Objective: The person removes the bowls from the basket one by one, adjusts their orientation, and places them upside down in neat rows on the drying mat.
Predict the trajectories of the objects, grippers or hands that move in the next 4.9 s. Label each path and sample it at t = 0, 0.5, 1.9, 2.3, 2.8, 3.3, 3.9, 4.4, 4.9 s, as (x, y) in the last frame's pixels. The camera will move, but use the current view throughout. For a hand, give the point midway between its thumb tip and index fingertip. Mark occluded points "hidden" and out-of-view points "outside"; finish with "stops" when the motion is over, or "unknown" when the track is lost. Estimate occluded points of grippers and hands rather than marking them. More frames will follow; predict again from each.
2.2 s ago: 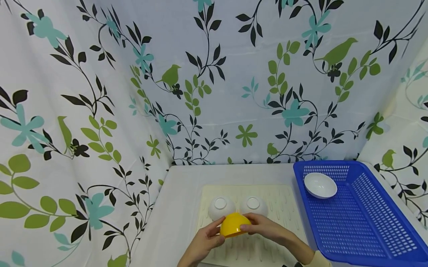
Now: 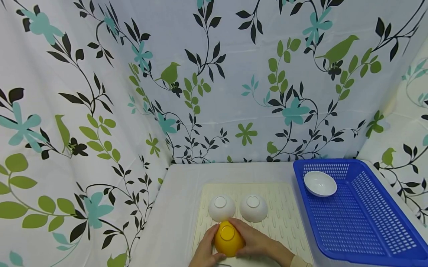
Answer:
white bowl: (320, 184) (320, 184) (319, 184) (317, 183) (317, 183) (318, 183) (317, 181) (315, 180) (306, 181)
right hand: (226, 235) (237, 232) (315, 184) (314, 183) (314, 183) (317, 183) (317, 181) (314, 179) (303, 180)

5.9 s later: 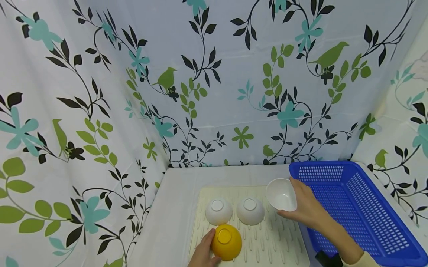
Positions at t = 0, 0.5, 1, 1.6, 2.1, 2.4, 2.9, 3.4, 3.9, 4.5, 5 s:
white bowl: (282, 195) (272, 202) (262, 208) (259, 211) (259, 212) (258, 213) (259, 217) (263, 219) (264, 221) (266, 234) (268, 239)
left hand: (215, 241) (219, 222) (239, 212) (245, 214) (245, 213) (244, 213) (243, 213) (248, 219) (250, 223) (254, 231) (259, 238)
right hand: (280, 194) (270, 201) (258, 206) (255, 209) (255, 211) (254, 208) (262, 202) (263, 209) (267, 214) (269, 230) (270, 237)

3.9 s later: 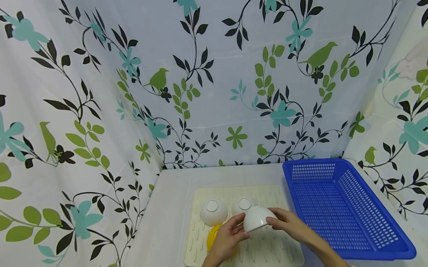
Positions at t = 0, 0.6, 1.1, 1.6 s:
white bowl: (259, 220) (261, 233) (263, 238) (263, 239)
left hand: (245, 222) (249, 231) (254, 237) (254, 238)
right hand: (262, 213) (264, 229) (265, 236) (266, 235)

